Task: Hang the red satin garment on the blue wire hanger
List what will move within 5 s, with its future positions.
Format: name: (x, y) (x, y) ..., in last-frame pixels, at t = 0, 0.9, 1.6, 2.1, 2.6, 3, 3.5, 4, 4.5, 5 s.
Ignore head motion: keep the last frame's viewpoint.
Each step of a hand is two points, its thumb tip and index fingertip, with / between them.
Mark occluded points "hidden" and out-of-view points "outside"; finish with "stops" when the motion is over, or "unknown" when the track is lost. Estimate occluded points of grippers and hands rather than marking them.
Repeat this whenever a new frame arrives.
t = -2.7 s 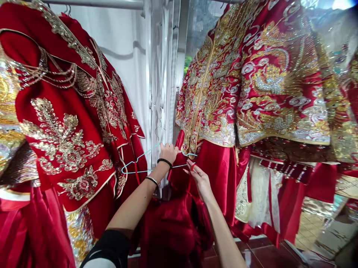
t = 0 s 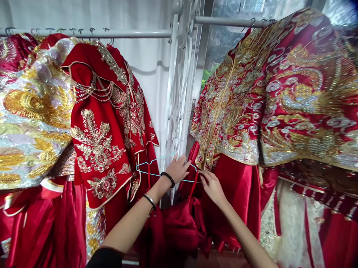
red satin dress: (176, 227) (173, 236) (170, 238) (171, 236) (172, 236) (173, 232) (174, 226) (171, 221) (166, 224) (170, 225)
left hand: (189, 173)/(191, 162) (149, 227)/(144, 231) (147, 204)/(143, 212) (140, 199)/(137, 193) unknown
right hand: (202, 176)/(198, 171) (210, 223)/(199, 217) (203, 228)/(201, 226) (201, 206)/(197, 202) (198, 195)/(195, 183) (191, 179)/(194, 168) (196, 170)/(199, 162) (193, 167)/(189, 160) (188, 168)/(185, 163) (190, 171)/(186, 163)

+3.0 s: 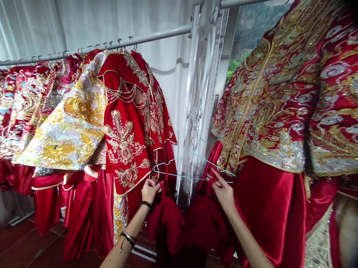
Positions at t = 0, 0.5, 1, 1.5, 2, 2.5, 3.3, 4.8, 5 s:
red satin dress: (189, 229) (190, 223) (187, 218) (182, 219) (186, 222) (184, 223) (198, 225) (192, 220) (192, 215)
blue wire hanger: (194, 167) (194, 168) (192, 167) (189, 169) (187, 168) (186, 166) (191, 168) stops
left hand: (162, 181)/(154, 185) (160, 176)/(151, 175) (157, 176)/(152, 175) (157, 172)/(153, 168) (159, 175)/(165, 168) (187, 175)/(190, 157) (209, 181)/(217, 166) (210, 180)/(216, 169) (214, 174)/(218, 167)
right hand: (210, 179)/(214, 169) (217, 171)/(220, 162) (213, 167)/(209, 160) (207, 168)/(204, 162) (210, 171)/(205, 162) (202, 173)/(205, 163) (223, 182)/(226, 171) (216, 175)/(212, 158) (203, 166)/(202, 147)

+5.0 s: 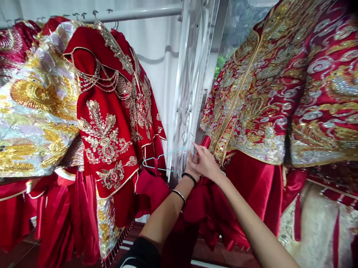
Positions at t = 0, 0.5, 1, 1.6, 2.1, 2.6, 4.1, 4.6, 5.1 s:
red satin dress: (182, 212) hidden hidden (177, 221) (177, 219) (177, 220) (177, 222) (175, 221) (180, 222)

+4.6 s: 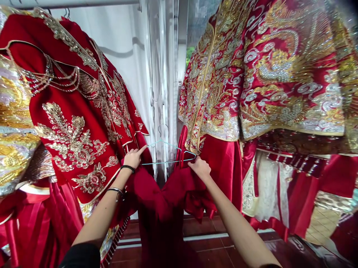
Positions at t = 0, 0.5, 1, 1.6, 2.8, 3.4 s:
left hand: (137, 156)/(145, 146) (138, 156)/(147, 146) (139, 159)/(148, 148) (136, 157)/(137, 150) (137, 165)/(136, 161) (136, 164)/(134, 161)
right hand: (190, 163)/(196, 161) (201, 151)/(201, 149) (178, 147)/(177, 144) (174, 152)/(174, 144) (182, 158)/(179, 146) (183, 158)/(181, 146)

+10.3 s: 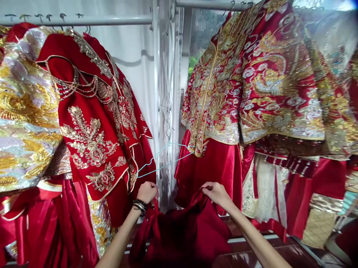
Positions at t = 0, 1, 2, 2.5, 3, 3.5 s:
red satin dress: (180, 234) (188, 221) (187, 204) (180, 213) (172, 216) (170, 210)
left hand: (154, 186)/(156, 194) (171, 174)/(174, 176) (186, 181)/(179, 179) (175, 177)/(165, 180) (159, 187)/(166, 183) (142, 180)/(141, 174)
right hand: (204, 189)/(200, 190) (206, 198)/(200, 197) (186, 177)/(189, 176) (183, 187)/(179, 188) (169, 188)/(167, 184) (179, 179)/(178, 171)

